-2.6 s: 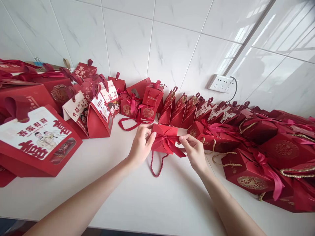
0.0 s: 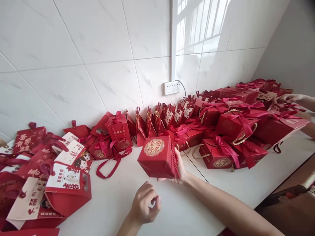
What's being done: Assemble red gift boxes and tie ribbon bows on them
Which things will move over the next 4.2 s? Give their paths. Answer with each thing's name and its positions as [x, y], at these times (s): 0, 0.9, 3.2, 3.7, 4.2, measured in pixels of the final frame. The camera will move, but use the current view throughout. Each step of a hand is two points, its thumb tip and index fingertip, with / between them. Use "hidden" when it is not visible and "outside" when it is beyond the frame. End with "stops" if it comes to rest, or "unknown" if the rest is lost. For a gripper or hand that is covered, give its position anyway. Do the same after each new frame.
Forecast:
left hand: [156, 196]/[154, 207] outside [258, 233]/[248, 226] outside [209, 219]/[211, 221]

